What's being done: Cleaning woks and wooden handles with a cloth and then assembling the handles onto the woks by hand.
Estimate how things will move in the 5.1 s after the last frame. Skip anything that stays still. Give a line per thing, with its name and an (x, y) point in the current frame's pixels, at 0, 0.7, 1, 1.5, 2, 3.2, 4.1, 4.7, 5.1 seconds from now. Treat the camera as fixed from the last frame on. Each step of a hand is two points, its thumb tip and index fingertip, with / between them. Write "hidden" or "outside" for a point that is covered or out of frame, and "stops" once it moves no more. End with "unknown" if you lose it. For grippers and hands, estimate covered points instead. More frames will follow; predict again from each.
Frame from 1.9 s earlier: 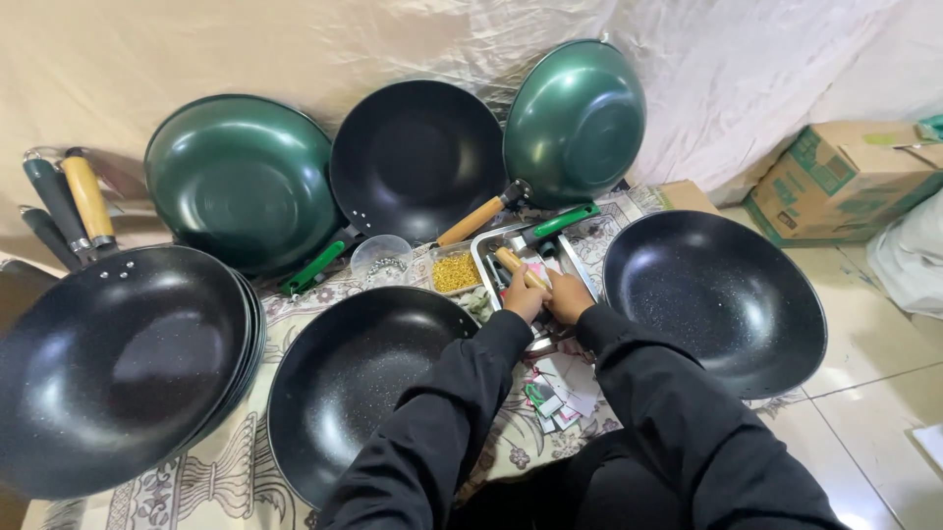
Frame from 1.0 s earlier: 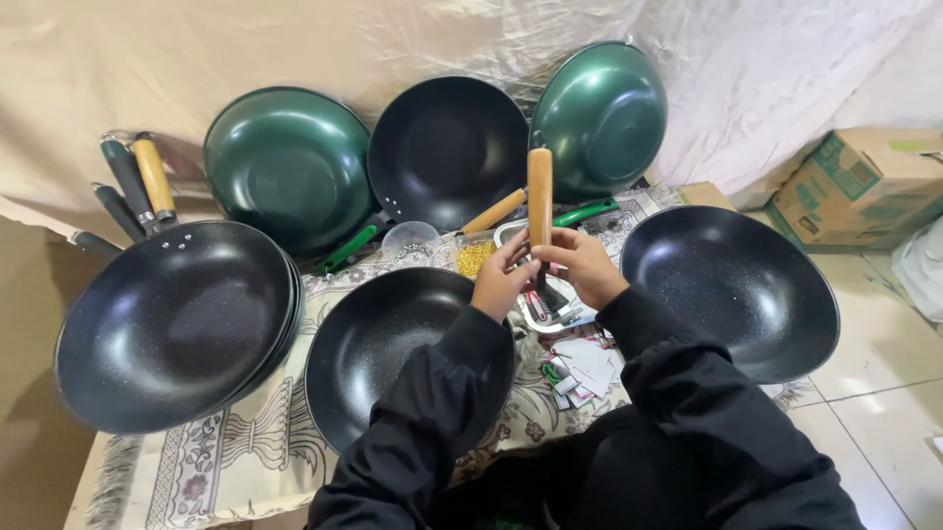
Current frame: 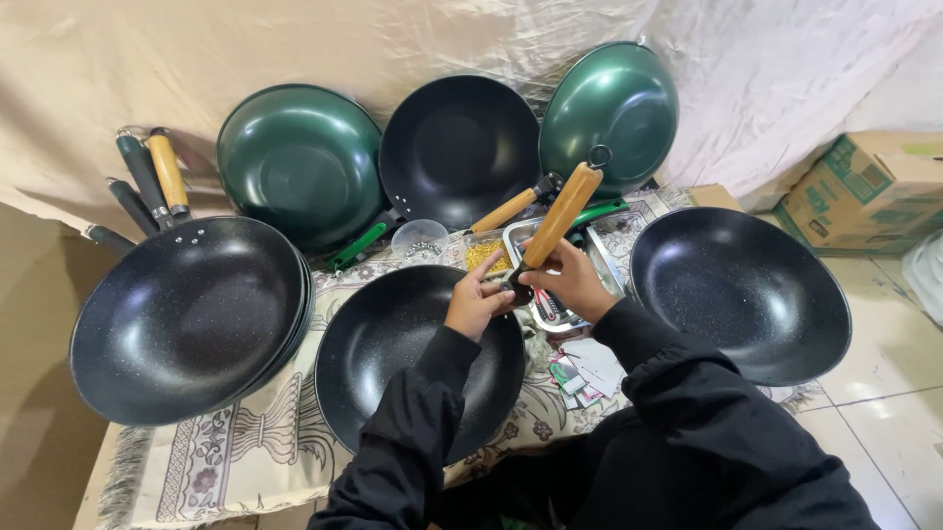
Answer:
wooden wok handle with black hanging ring: (558, 222) (579, 233) (575, 237) (578, 233) (625, 203) (570, 161) (552, 171) (539, 171) (538, 172)
green wok with black speckled interior: (413, 358) (417, 359) (422, 359) (421, 360) (402, 339) (474, 330) stops
left hand: (513, 295)/(499, 252) (533, 329)/(486, 303) (542, 362)/(503, 319) (517, 395)/(505, 402) (434, 339)/(427, 340) (474, 262)/(483, 269) (474, 261)/(482, 266) (475, 264)/(484, 271) (483, 282)/(480, 276)
right hand: (518, 280)/(526, 240) (528, 269)/(542, 240) (529, 273)/(540, 243) (526, 271)/(539, 239) (557, 237)/(580, 206) (504, 258)/(520, 188) (498, 267)/(505, 205) (489, 274)/(500, 198) (490, 277)/(504, 194)

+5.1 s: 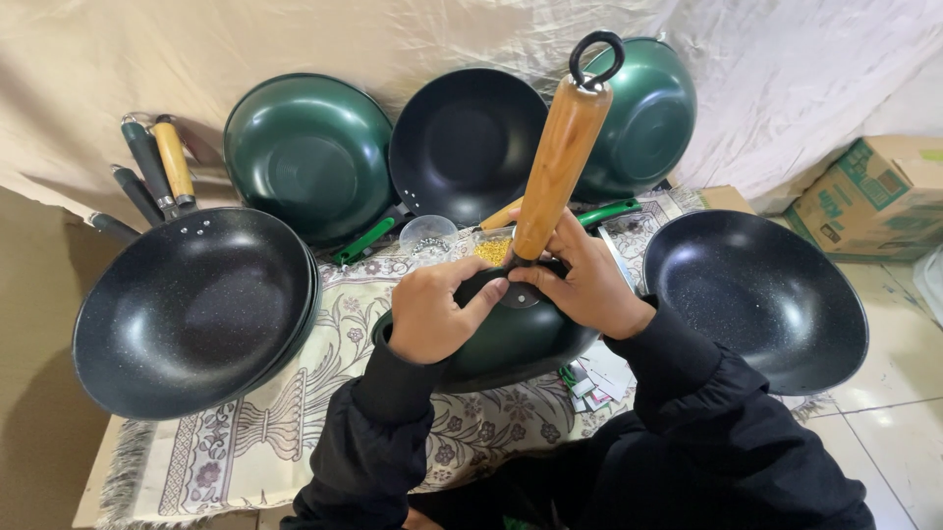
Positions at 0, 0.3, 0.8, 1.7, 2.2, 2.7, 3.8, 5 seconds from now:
wooden wok handle with black hanging ring: (560, 169) (550, 169) (555, 177) (547, 182) (550, 181) (551, 186) (533, 196) (454, 237)
green wok with black speckled interior: (492, 334) (493, 334) (495, 338) (491, 339) (491, 339) (493, 341) (485, 346) (416, 365)
left hand: (499, 281)/(495, 274) (495, 280)/(488, 277) (497, 283)/(488, 283) (494, 289)/(486, 286) (491, 285)/(490, 288) (489, 287)/(491, 286) (475, 297)/(479, 296) (402, 324)/(403, 327)
right hand: (507, 276)/(525, 192) (516, 275)/(521, 256) (526, 288)/(530, 282) (515, 289)/(515, 286) (517, 288)/(515, 287) (516, 295)/(511, 286) (500, 302)/(499, 290) (430, 308)/(416, 295)

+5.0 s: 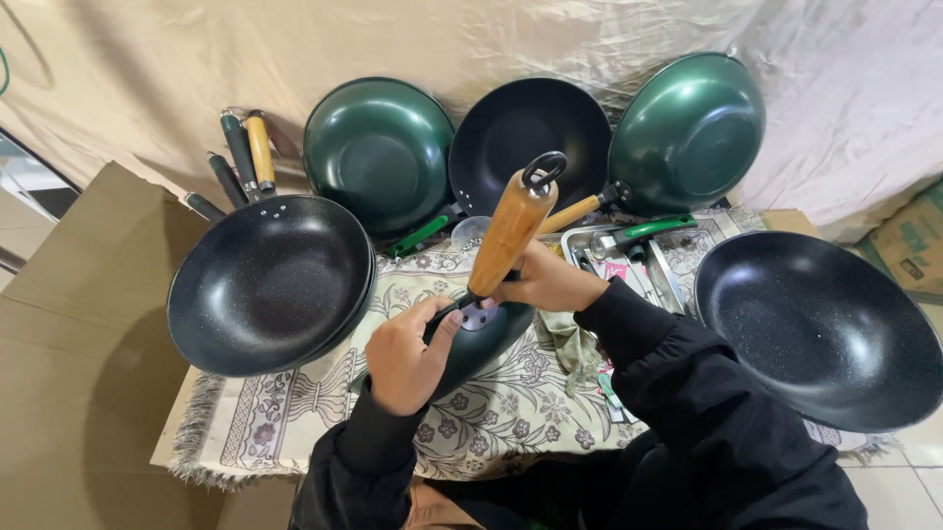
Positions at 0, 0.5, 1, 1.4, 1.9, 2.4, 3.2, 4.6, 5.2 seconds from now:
wooden wok handle with black hanging ring: (511, 234) (509, 240) (506, 250) (504, 249) (506, 242) (505, 245) (492, 249) (490, 261) (500, 259)
right hand: (483, 300)/(471, 285) (485, 301)/(471, 284) (487, 309)/(474, 288) (484, 310)/(470, 287) (481, 303)/(471, 280) (489, 303)/(468, 271) (488, 316)/(475, 293) (485, 322)/(467, 288) (484, 324)/(467, 278)

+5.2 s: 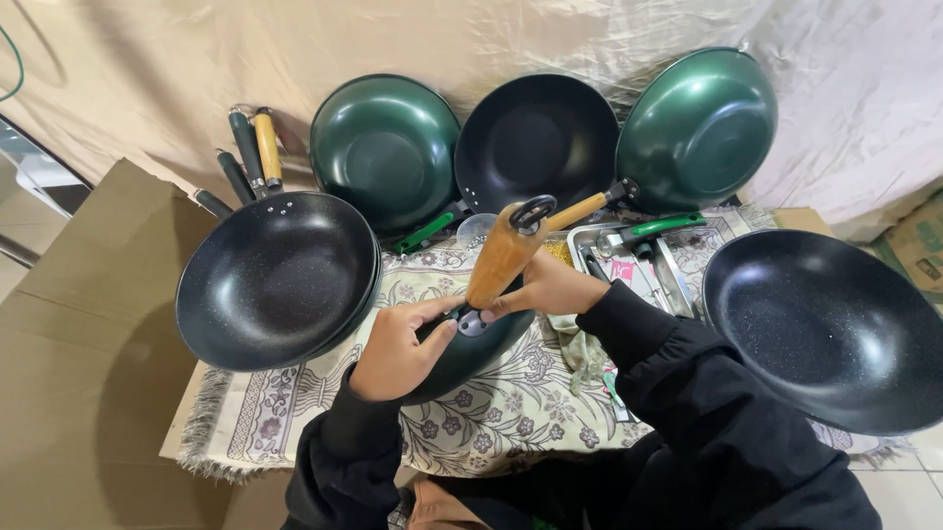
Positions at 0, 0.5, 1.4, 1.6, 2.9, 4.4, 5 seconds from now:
wooden wok handle with black hanging ring: (504, 256) (506, 264) (337, 241) (325, 245) (386, 242) (411, 260) (421, 258)
green wok with black speckled interior: (461, 352) (469, 350) (434, 292) (431, 288) (452, 293) stops
clear plastic cup of screws: (474, 233) (474, 233) (474, 233) (481, 222) (552, 295) (546, 304) (546, 304)
left hand: (455, 314)/(469, 302) (472, 316)/(469, 307) (399, 296)/(395, 301) (392, 295)/(391, 292) (424, 290)/(417, 294) (429, 303)/(421, 309) (430, 304)/(419, 303)
right hand: (487, 322)/(471, 275) (487, 324)/(474, 285) (505, 258)/(493, 237) (492, 263)/(493, 262) (565, 325)/(572, 319) (538, 296)/(542, 302) (543, 311)/(537, 316)

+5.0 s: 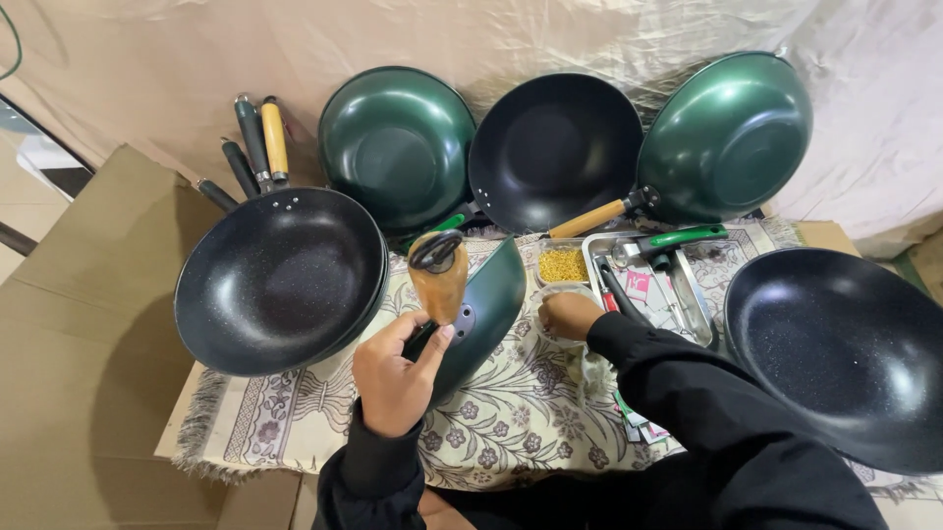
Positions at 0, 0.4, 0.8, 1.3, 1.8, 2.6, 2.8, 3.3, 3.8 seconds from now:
wooden wok handle with black hanging ring: (439, 277) (433, 276) (437, 281) (436, 284) (435, 283) (537, 317) (541, 316) (523, 304) (500, 312)
green wok with black speckled interior: (474, 318) (475, 318) (477, 318) (476, 318) (474, 317) (468, 339) (470, 340) (482, 347) (482, 360)
left hand: (447, 328)/(435, 324) (446, 327)/(436, 327) (447, 329)/(435, 326) (445, 329)/(436, 332) (445, 328)/(434, 329) (501, 340)/(492, 333) (503, 339)/(495, 331) (493, 337)/(489, 333) (479, 341)/(477, 342)
right hand: (557, 323)/(550, 328) (558, 331)/(556, 331) (560, 322)/(559, 322) (558, 329)/(551, 330) (559, 312)/(561, 312) (495, 271)/(498, 269) (493, 251)/(515, 265) (513, 252)/(531, 262) (509, 267)/(528, 279)

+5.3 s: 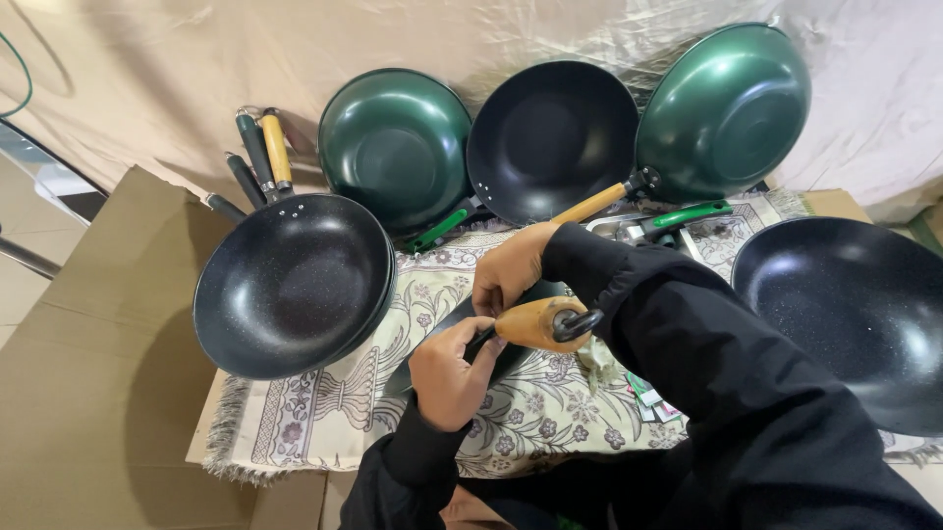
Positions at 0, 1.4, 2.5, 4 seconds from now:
wooden wok handle with black hanging ring: (538, 324) (526, 318) (573, 307) (521, 335)
green wok with black speckled interior: (464, 336) (470, 334) (488, 329) (483, 321)
left hand: (504, 334)/(500, 330) (496, 332)/(493, 326) (510, 346)/(504, 334) (494, 334)/(480, 352)
right hand: (508, 320)/(490, 331) (512, 297)/(457, 301) (527, 318)/(497, 313) (494, 335)/(478, 314)

